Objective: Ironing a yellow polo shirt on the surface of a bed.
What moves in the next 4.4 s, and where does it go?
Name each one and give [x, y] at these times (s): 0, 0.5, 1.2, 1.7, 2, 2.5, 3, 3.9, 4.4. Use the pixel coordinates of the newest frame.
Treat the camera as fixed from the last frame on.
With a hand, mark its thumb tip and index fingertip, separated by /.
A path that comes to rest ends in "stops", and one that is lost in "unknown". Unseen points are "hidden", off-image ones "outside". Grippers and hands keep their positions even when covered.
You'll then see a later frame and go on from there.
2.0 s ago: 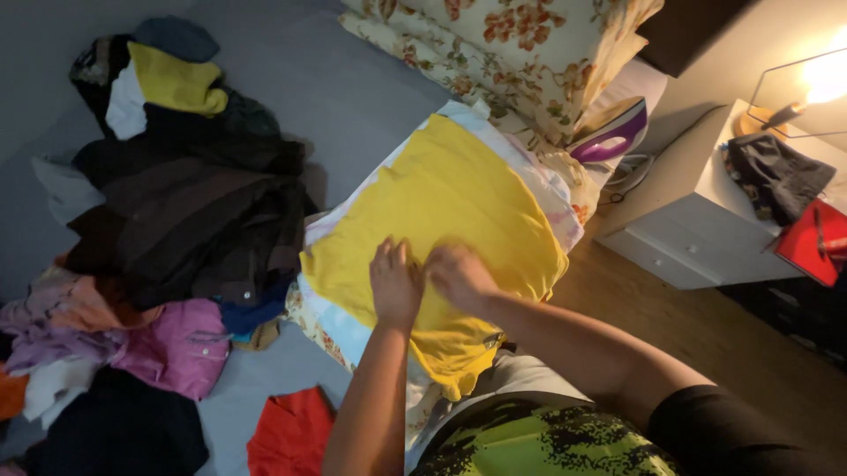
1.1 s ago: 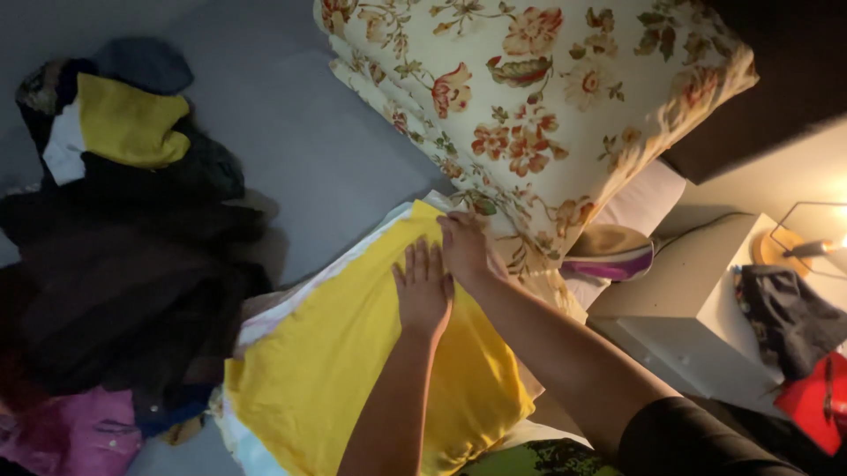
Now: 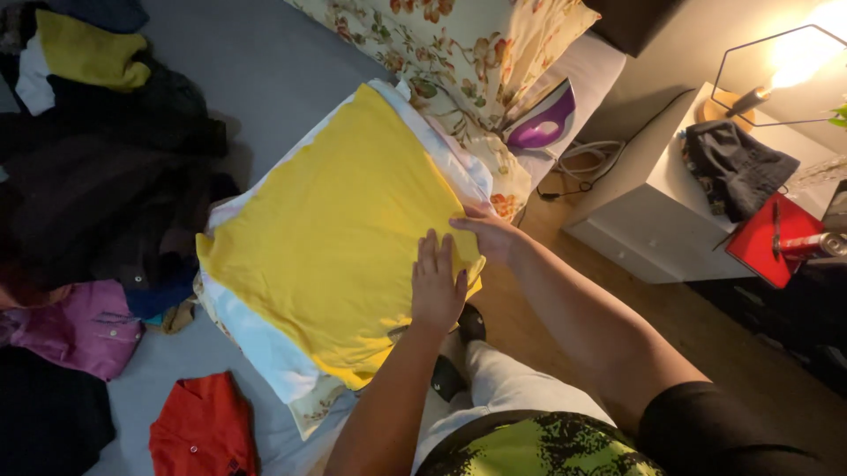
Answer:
purple and white iron: [543, 126] [543, 126] [543, 126] [543, 126] [543, 126] [522, 148] [514, 174] [376, 324] [363, 360]
yellow polo shirt: [344, 235] [334, 233] [344, 236] [355, 243] [353, 266] outside stops
left hand: [464, 274]/[447, 235] [465, 279]/[453, 239] [449, 281]/[439, 263] [434, 299]/[434, 292] [458, 275]/[448, 246] [527, 192]/[515, 169] [509, 209]/[500, 193] [387, 308]/[385, 292] [371, 333]/[338, 320]
right hand: [451, 223]/[450, 206] [465, 244]/[466, 239] [448, 256]/[443, 237] [444, 291]/[448, 292] [446, 236]/[445, 249] [538, 179]/[553, 148] [516, 206]/[522, 188] [390, 319]/[378, 275] [358, 342]/[332, 313]

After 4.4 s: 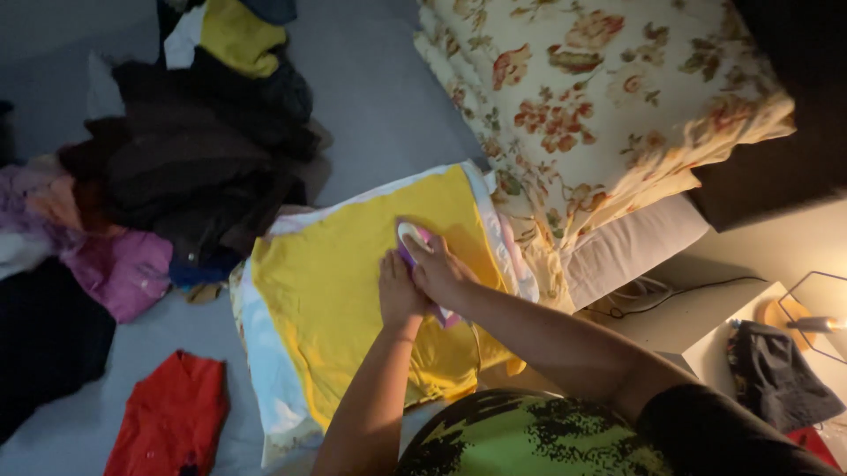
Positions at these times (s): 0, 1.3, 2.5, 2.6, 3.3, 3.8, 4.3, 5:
purple and white iron: [426, 271] [453, 240] [471, 257] [483, 259] [418, 273] [402, 263] [387, 247] [380, 256]
left hand: [421, 275]/[398, 254] [426, 251]/[415, 229] [418, 278]/[407, 244] [415, 283]/[399, 249] [386, 284]/[366, 252] [376, 260]/[358, 235] [367, 262]/[353, 240] [339, 248]/[325, 232]
right hand: [416, 270]/[404, 238] [443, 223]/[444, 191] [468, 260]/[486, 223] [483, 254]/[500, 218] [419, 266]/[412, 228] [393, 249]/[387, 216] [371, 232]/[369, 200] [372, 245]/[366, 210]

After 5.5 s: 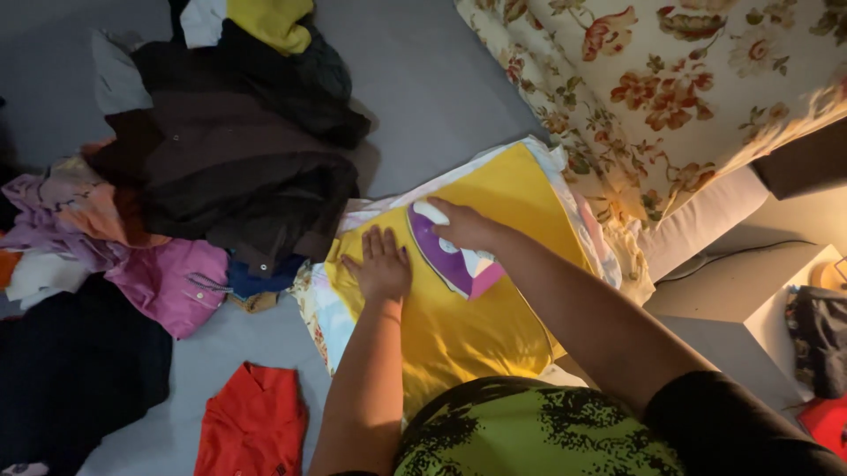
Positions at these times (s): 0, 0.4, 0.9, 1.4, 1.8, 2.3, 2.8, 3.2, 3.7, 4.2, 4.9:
purple and white iron: [450, 250] [469, 276] [467, 280] [460, 281] [438, 292] [436, 296] [415, 279] [454, 285] [455, 288] [452, 289] [461, 295]
yellow polo shirt: [461, 275] [461, 275] [461, 275] [461, 275] [492, 259] [498, 266] [504, 269] [499, 273] [499, 273] [521, 225] [532, 230]
left hand: [402, 248]/[388, 231] [424, 266]/[414, 243] [426, 284]/[413, 252] [431, 290]/[414, 260] [390, 272]/[380, 254] [354, 249]/[349, 250] [371, 273]/[364, 273] [428, 276]/[411, 257] [393, 291]/[365, 277] [414, 274]/[400, 261] [425, 282]/[421, 256]
right hand: [435, 229]/[429, 201] [464, 269]/[451, 230] [461, 276]/[459, 233] [453, 275]/[448, 236] [431, 285]/[421, 247] [431, 287]/[423, 248] [407, 271]/[393, 233] [443, 275]/[440, 237] [450, 284]/[445, 242] [450, 291]/[445, 247] [457, 294]/[452, 247]

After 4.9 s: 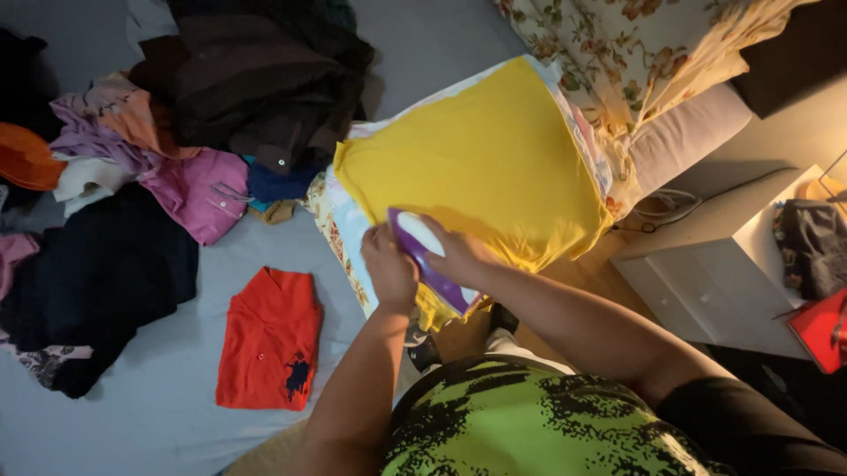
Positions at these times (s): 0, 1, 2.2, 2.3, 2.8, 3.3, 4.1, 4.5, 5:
purple and white iron: [434, 260] [492, 237] [499, 214] [500, 214] [477, 201] [470, 170] [473, 144] [451, 199] [426, 182]
yellow polo shirt: [470, 185] [393, 221] stops
left hand: [397, 249]/[392, 223] [457, 247]/[442, 213] [461, 226]/[446, 194] [459, 224]/[444, 192] [434, 192]/[418, 165] [443, 176]/[432, 152] [418, 161]/[406, 142] [398, 188]/[386, 165] [408, 192]/[391, 168]
right hand: [430, 260]/[423, 212] [491, 235]/[492, 198] [500, 216]/[505, 174] [502, 216]/[508, 174] [483, 204]/[476, 161] [459, 148]/[441, 126] [463, 109]/[453, 93] [436, 181]/[433, 153] [404, 160]/[410, 139]

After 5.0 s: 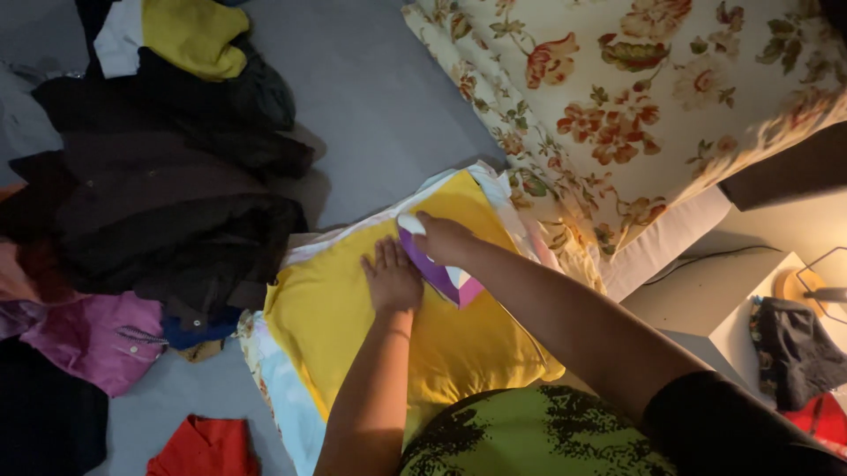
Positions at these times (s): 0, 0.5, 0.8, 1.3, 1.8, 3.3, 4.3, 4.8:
purple and white iron: [437, 260] [452, 277] [462, 306] [485, 348] [488, 368] [418, 290] [431, 288] [432, 323]
left hand: [416, 268]/[399, 242] [406, 269]/[395, 245] [433, 302]/[415, 269] [447, 333]/[436, 301] [428, 334]/[415, 299] [373, 281]/[353, 257] [378, 295]/[361, 266] [377, 321]/[360, 289]
right hand: [416, 240]/[421, 217] [435, 254]/[438, 228] [449, 288]/[449, 258] [474, 343]/[476, 303] [480, 375]/[480, 325] [403, 274]/[401, 246] [421, 269]/[421, 242] [429, 321]/[416, 288]

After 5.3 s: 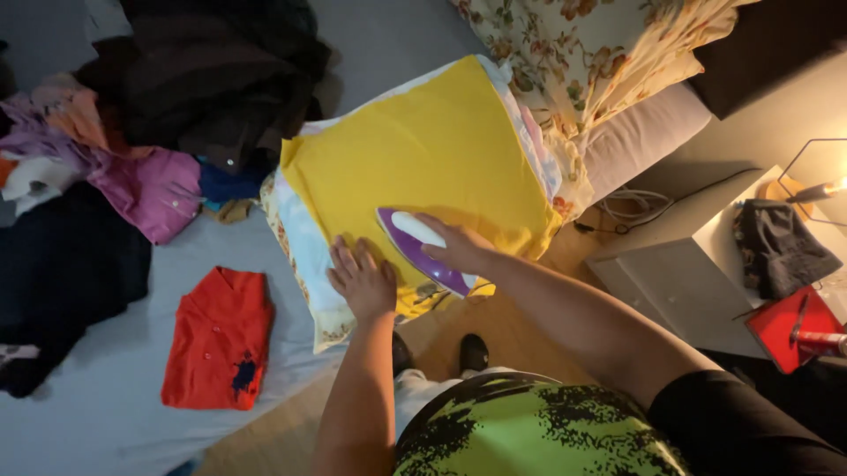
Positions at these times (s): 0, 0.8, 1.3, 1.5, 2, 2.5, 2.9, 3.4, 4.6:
purple and white iron: [426, 251] [423, 266] [479, 240] [496, 228] [517, 208] [505, 204] [502, 206] [461, 215] [440, 205]
yellow polo shirt: [421, 185] [466, 179] [414, 220] stops
left hand: [387, 265]/[359, 241] [395, 270]/[384, 247] [451, 253]/[439, 226] [473, 250]/[456, 216] [494, 236]/[468, 208] [479, 229]/[461, 199] [470, 225]/[450, 196] [415, 214]/[396, 187] [409, 223]/[391, 201]
right hand: [426, 253]/[417, 217] [423, 269]/[417, 229] [471, 239]/[470, 203] [489, 225]/[490, 190] [510, 205]/[516, 167] [500, 209]/[507, 165] [503, 204]/[497, 161] [438, 211]/[433, 177] [412, 183]/[413, 173]

